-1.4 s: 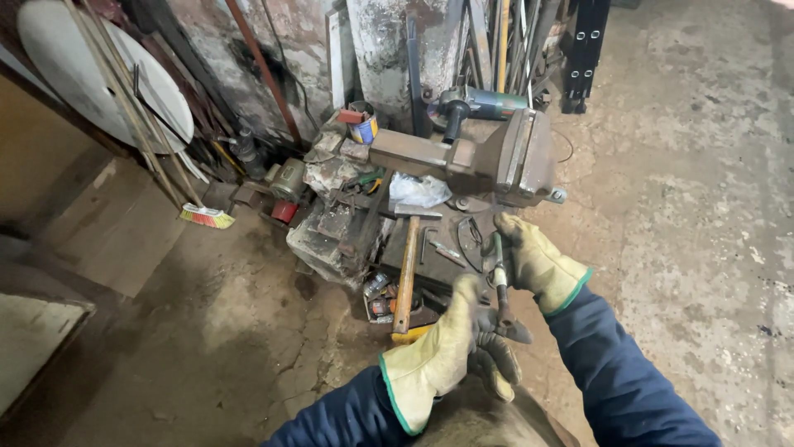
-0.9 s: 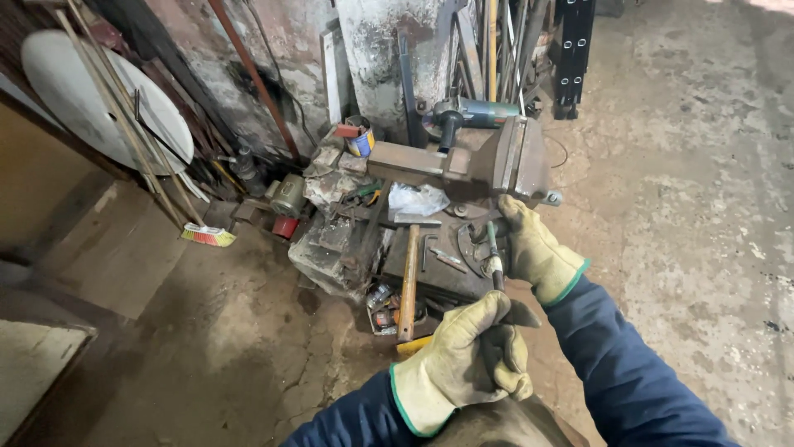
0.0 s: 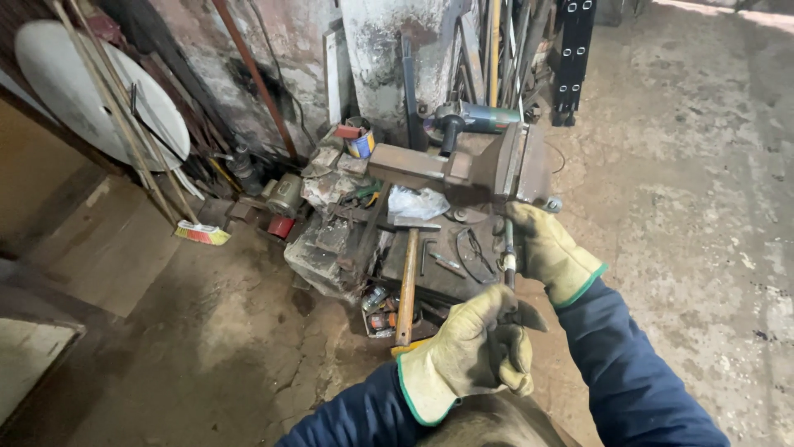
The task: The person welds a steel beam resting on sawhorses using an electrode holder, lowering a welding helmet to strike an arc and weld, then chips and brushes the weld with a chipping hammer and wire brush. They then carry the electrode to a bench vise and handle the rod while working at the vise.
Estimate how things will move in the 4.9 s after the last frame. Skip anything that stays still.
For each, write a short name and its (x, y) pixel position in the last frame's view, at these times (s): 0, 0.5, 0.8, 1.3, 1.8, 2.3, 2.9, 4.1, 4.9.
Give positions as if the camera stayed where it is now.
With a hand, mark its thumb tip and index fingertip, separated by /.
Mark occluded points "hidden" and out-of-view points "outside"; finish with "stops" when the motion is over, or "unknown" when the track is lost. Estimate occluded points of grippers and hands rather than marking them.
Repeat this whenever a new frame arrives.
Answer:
chipping hammer with green and white handle: (510, 267) (513, 228) stops
wooden-handled hammer: (408, 276) (408, 276) (408, 276) (408, 276) (408, 276) (408, 276) (411, 265) (464, 279) (433, 284)
steel vise handle: (552, 206) (552, 206) (560, 204) (548, 253) (557, 215) (535, 250) (540, 241) stops
left hand: (492, 286)/(531, 331) (521, 240)/(524, 273) (519, 230)/(523, 263) (512, 227)/(518, 255) (513, 231)/(521, 260) (454, 244)/(422, 241) (429, 270)/(424, 278) (455, 274)/(458, 289) (443, 290)/(442, 298)
right hand: (517, 202)/(501, 218) (586, 183)/(580, 185) (549, 226)/(554, 192) (558, 259)/(553, 267) (550, 216)/(545, 212) (521, 276)/(515, 276) (536, 151)/(564, 130) (508, 165)/(547, 125) (509, 169)/(550, 129)

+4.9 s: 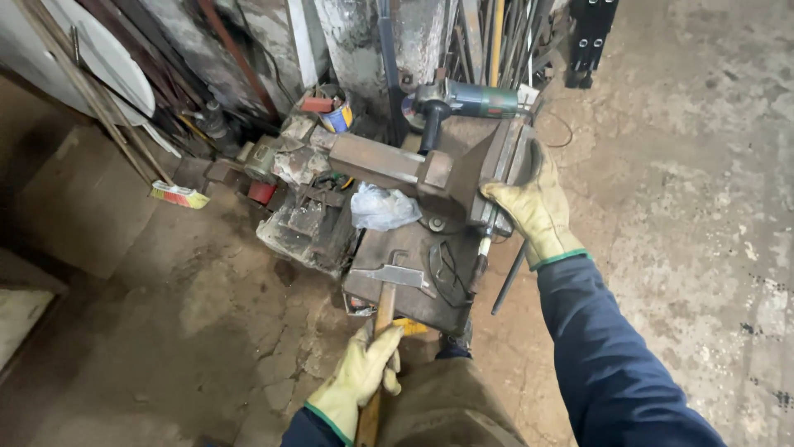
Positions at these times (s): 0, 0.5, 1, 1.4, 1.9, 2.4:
wooden-handled hammer: (381, 330) (371, 318) (398, 320) (368, 301) (398, 243) (398, 243)
steel vise handle: (509, 277) (509, 277) (509, 277) (509, 277) (527, 239) (569, 212)
left hand: (396, 327)/(398, 331) (386, 318)/(387, 327) (410, 319)/(412, 328) (376, 282)/(378, 311) (427, 278)/(417, 274) (485, 297)/(487, 297)
right hand: (484, 190)/(540, 140) (548, 191)/(558, 175) (555, 223)/(569, 207) (534, 271)/(552, 258) (503, 257)/(523, 242) (621, 175)/(589, 207)

